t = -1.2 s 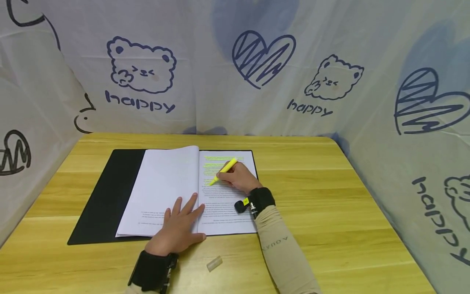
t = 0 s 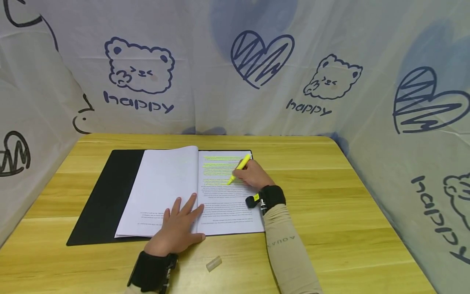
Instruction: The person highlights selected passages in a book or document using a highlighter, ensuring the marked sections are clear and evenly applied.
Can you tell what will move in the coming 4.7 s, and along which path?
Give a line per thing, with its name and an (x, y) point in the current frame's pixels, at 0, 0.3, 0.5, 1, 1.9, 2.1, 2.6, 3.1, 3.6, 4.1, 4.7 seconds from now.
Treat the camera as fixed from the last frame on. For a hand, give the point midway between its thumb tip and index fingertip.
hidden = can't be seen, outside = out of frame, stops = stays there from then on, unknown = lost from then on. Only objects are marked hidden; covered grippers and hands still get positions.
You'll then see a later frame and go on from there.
yellow highlighter: (239, 169) (245, 168) (247, 168) (252, 167) (267, 162) (267, 163) (264, 162) (264, 158) (245, 173) (240, 183) (238, 192)
translucent highlighter cap: (214, 264) (214, 264) (214, 264) (214, 264) (214, 264) (214, 264) (214, 264) (216, 264) (216, 212) (213, 206) (212, 202)
right hand: (233, 172) (237, 171) (240, 171) (245, 171) (259, 165) (259, 164) (256, 160) (264, 154) (249, 168) (249, 173) (250, 184)

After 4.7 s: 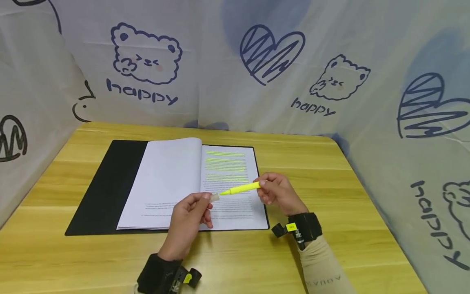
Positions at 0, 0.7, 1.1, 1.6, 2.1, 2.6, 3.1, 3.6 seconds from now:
yellow highlighter: (242, 189) (229, 210) (224, 209) (227, 204) (225, 207) (234, 207) (236, 223) (268, 182)
translucent highlighter cap: (214, 198) (209, 211) (205, 209) (207, 207) (206, 210) (214, 212) (215, 212) (262, 167)
left hand: (211, 194) (209, 207) (205, 203) (203, 202) (203, 207) (210, 208) (213, 202) (175, 191)
right hand: (254, 182) (239, 207) (234, 206) (238, 199) (237, 202) (245, 202) (237, 219) (265, 186)

